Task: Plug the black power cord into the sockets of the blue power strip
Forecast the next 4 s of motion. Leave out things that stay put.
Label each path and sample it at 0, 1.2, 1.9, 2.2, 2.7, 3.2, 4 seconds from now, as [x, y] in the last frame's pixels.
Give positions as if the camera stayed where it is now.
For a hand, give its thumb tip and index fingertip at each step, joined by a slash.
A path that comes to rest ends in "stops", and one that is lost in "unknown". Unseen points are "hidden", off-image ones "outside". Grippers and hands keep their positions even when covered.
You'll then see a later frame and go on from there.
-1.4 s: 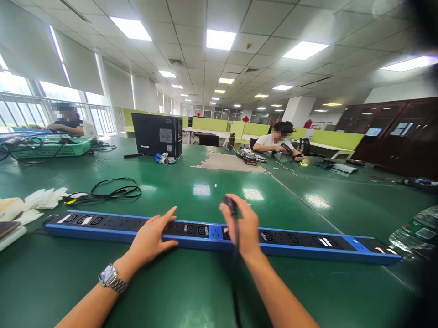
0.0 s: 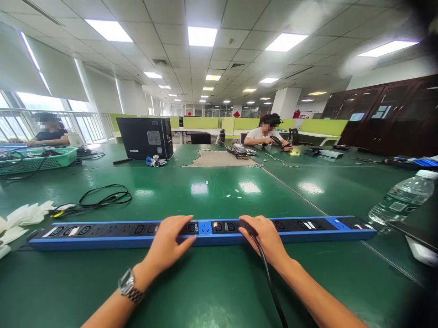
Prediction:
black power cord with plug: [246, 226] [197, 223] [206, 229] [211, 225] [253, 222] [246, 226] [198, 202]
left hand: [191, 236]/[193, 219] [203, 224]/[203, 214] [201, 241]/[200, 210] [202, 239]/[200, 211] [204, 241]/[201, 213] [204, 239]/[202, 213] [203, 203]/[202, 192]
right hand: [242, 228]/[238, 220] [242, 240]/[247, 221] [209, 232]/[210, 217] [205, 223]/[206, 214] [245, 221]/[243, 216] [241, 228]/[238, 221] [240, 241]/[249, 220]

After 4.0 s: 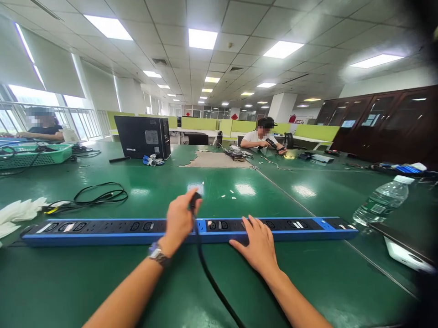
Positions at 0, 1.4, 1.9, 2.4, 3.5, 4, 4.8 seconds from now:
black power cord with plug: [194, 200] [176, 203] [207, 222] [208, 222] [199, 228] [202, 229] [157, 227]
left hand: [199, 202]/[199, 192] [159, 236]/[155, 207] [162, 237]/[156, 209] [162, 237]/[156, 210] [162, 237]/[158, 211] [204, 235]/[208, 217] [167, 227]/[167, 219]
right hand: [234, 239]/[243, 219] [167, 200]/[171, 194] [198, 219]/[200, 216] [201, 216]/[205, 218] [194, 224]/[196, 221] [214, 238]/[223, 219] [215, 238]/[223, 218]

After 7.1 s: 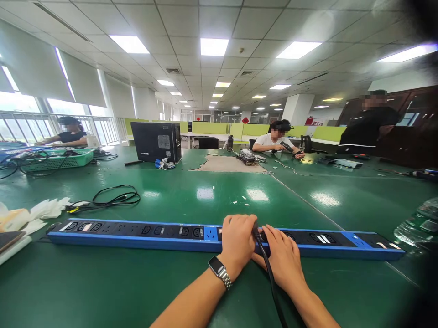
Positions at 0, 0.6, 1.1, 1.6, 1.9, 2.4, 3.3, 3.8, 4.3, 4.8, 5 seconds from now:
black power cord with plug: [256, 232] [209, 233] [211, 233] [261, 231] [255, 235] [254, 234] [176, 218] [169, 230] [168, 230] [217, 230] [213, 233]
left hand: [254, 226]/[257, 218] [212, 235]/[218, 223] [206, 243]/[204, 222] [211, 247]/[205, 222] [210, 245]/[205, 222] [223, 245]/[218, 223] [183, 218]/[181, 210] [174, 236]/[174, 215] [165, 239]/[169, 221] [176, 244]/[169, 220] [176, 243]/[170, 220]
right hand: [253, 246]/[261, 227] [250, 247]/[259, 227] [205, 232]/[205, 225] [251, 229]/[252, 223] [246, 234]/[246, 225] [246, 246]/[257, 226] [248, 246]/[258, 226] [246, 248]/[256, 227] [168, 234]/[169, 221] [211, 230]/[211, 222] [209, 234]/[208, 225]

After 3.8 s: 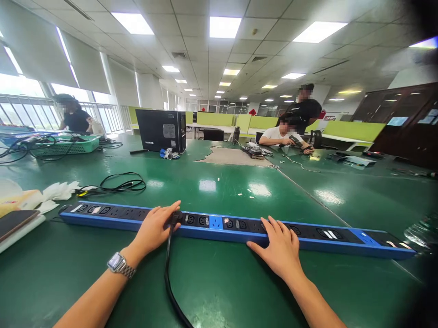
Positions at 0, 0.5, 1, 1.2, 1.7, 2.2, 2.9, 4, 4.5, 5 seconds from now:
black power cord with plug: [175, 218] [175, 218] [223, 220] [219, 223] [219, 220] [217, 223] [175, 215] [180, 213] [267, 222] [259, 226]
left hand: [180, 224]/[180, 204] [171, 226]/[175, 209] [182, 231]/[175, 208] [182, 230]/[176, 208] [214, 229]/[219, 212] [212, 222]/[221, 211] [173, 217]/[182, 209] [175, 230]/[177, 209] [178, 231]/[176, 207] [186, 228]/[184, 206]
right hand: [251, 239]/[261, 220] [174, 221]/[176, 209] [217, 219]/[217, 212] [215, 223]/[214, 215] [221, 232]/[222, 215] [220, 231]/[221, 216] [217, 234]/[221, 217] [176, 209]/[178, 201] [258, 220]/[257, 215] [249, 230]/[262, 212]

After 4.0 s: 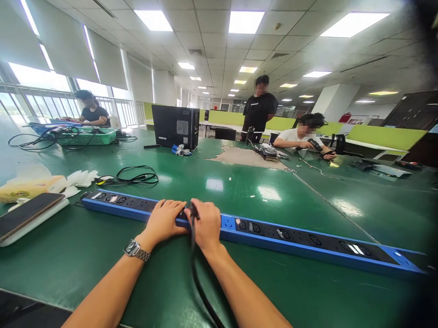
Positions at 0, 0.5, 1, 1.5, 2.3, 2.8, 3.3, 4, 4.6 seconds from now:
black power cord with plug: [192, 210] [284, 228] [274, 231] [280, 234] [232, 224] [231, 222] [282, 228] [279, 234] [194, 212]
left hand: [186, 225]/[189, 205] [189, 227]/[188, 203] [197, 225]/[197, 202] [278, 234]/[283, 229] [230, 224]/[239, 215] [215, 235]/[214, 210] [216, 235]/[214, 209] [275, 245]/[275, 224] [200, 210]/[203, 201]
right hand: [189, 205]/[191, 198] [274, 225]/[272, 220] [263, 235]/[278, 217] [272, 241]/[275, 226] [261, 240]/[276, 223] [226, 227]/[231, 211] [272, 224]/[273, 219] [271, 240]/[278, 224] [262, 240]/[278, 223]

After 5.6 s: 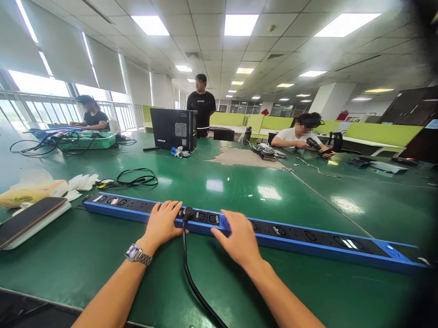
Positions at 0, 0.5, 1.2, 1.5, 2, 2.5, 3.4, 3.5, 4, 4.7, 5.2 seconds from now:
black power cord with plug: [188, 213] [209, 194] [227, 220] [230, 222] [185, 210] [186, 213] [277, 226] [278, 227] [276, 232] [190, 202] [187, 214]
left hand: [185, 227]/[185, 204] [185, 226]/[185, 204] [195, 225]/[193, 204] [229, 224]/[234, 213] [190, 213]/[192, 206] [180, 223]/[186, 206] [186, 228]/[187, 205] [186, 228]/[187, 206] [270, 237]/[275, 218] [196, 203]/[194, 196] [191, 217]/[192, 204]
right hand: [215, 227]/[220, 211] [203, 195]/[204, 186] [223, 223]/[227, 208] [230, 232]/[235, 214] [228, 235]/[236, 214] [184, 217]/[186, 205] [271, 225]/[270, 220] [269, 225]/[267, 220] [269, 233]/[267, 218] [267, 243]/[278, 222] [265, 241]/[277, 222]

